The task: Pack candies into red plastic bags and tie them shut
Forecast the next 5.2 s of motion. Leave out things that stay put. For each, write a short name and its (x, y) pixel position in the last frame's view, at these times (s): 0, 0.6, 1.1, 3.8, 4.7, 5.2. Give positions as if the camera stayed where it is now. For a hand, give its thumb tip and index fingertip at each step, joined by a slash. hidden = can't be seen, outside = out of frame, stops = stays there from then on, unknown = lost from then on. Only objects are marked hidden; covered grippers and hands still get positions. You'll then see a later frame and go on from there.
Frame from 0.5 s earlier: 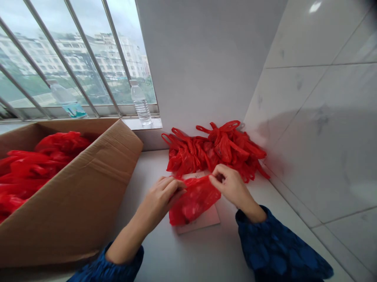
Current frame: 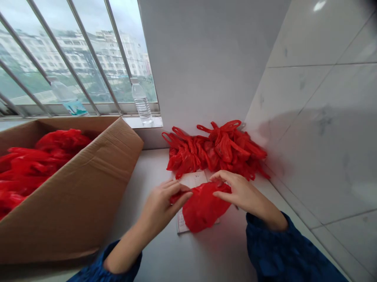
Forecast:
red plastic bag: (203, 206) (192, 205) (186, 203) (203, 216) (203, 223) (192, 200)
shiny red wrapped candy: hidden hidden (207, 198) hidden (211, 209) hidden
left hand: (190, 193)/(188, 191) (169, 175)/(183, 175) (146, 183)/(145, 197) (181, 201)/(191, 188) (159, 217)/(163, 218) (146, 158)/(147, 152)
right hand: (218, 191)/(212, 180) (201, 179)/(203, 187) (210, 216)/(202, 179) unknown

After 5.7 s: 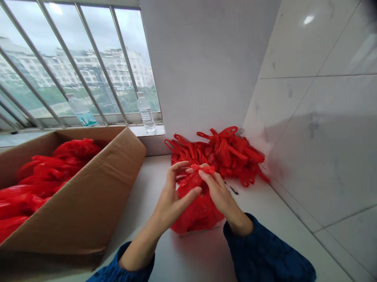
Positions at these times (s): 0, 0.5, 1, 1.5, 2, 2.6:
left hand: (199, 188)/(190, 167) (190, 186)/(193, 181) (188, 179)/(188, 180) (196, 186)/(193, 177) (177, 174)/(176, 169) (191, 193)/(190, 182)
right hand: (199, 169)/(192, 175) (205, 167)/(196, 179) (198, 176)/(196, 185) (195, 189)/(196, 185) (211, 193)/(215, 197) (213, 233)/(209, 188)

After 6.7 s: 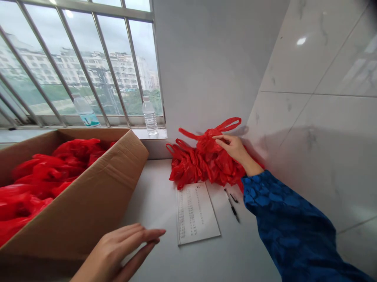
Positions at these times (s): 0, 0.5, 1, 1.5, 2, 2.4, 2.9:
red plastic bag: (210, 144) (194, 200) (192, 207) (196, 198) (196, 197) (193, 199) (200, 193)
right hand: (217, 141)/(212, 138) (212, 204)/(208, 205) (200, 190)/(199, 188) (210, 189)/(208, 191) (210, 199)/(212, 196) (204, 188)/(205, 190) (223, 194)/(225, 190)

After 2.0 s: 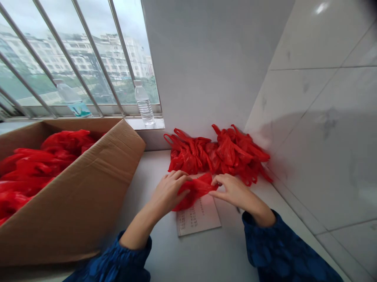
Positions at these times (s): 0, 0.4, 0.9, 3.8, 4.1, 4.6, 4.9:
red plastic bag: (194, 190) (192, 192) (199, 188) (208, 213) (203, 206) stops
red and gold candy packet: hidden hidden hidden (203, 199) (205, 196) (207, 190) (203, 192)
left hand: (186, 187)/(190, 182) (182, 181)/(186, 180) (189, 184)/(188, 172) (193, 222)/(194, 226) (184, 206)/(189, 201) (191, 195)/(192, 198) (199, 203)/(197, 180)
right hand: (210, 192)/(212, 188) (204, 181)/(204, 183) (223, 188)/(225, 183) (213, 194)/(207, 193) unknown

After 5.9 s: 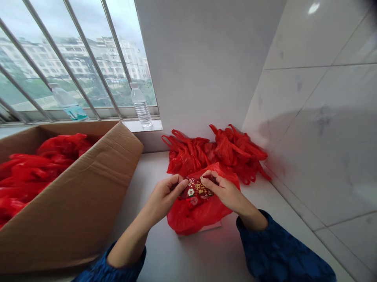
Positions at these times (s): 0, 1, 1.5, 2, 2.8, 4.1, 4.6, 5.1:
red and gold candy packet: (198, 189) (208, 198) hidden hidden hidden hidden hidden hidden
left hand: (189, 181)/(182, 194) (185, 195)/(184, 200) (190, 206)/(188, 209) unknown
right hand: (202, 179)/(201, 183) (207, 186)/(202, 184) unknown

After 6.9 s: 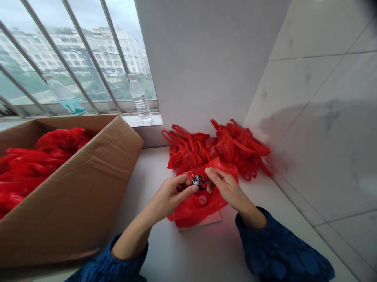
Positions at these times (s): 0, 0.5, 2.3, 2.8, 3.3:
left hand: (198, 186)/(188, 194) (204, 192)/(194, 198) (181, 218)/(182, 207) (185, 210)/(191, 210) (189, 185)/(188, 187)
right hand: (205, 171)/(207, 185) (200, 178)/(208, 187) (200, 196)/(201, 192) unknown

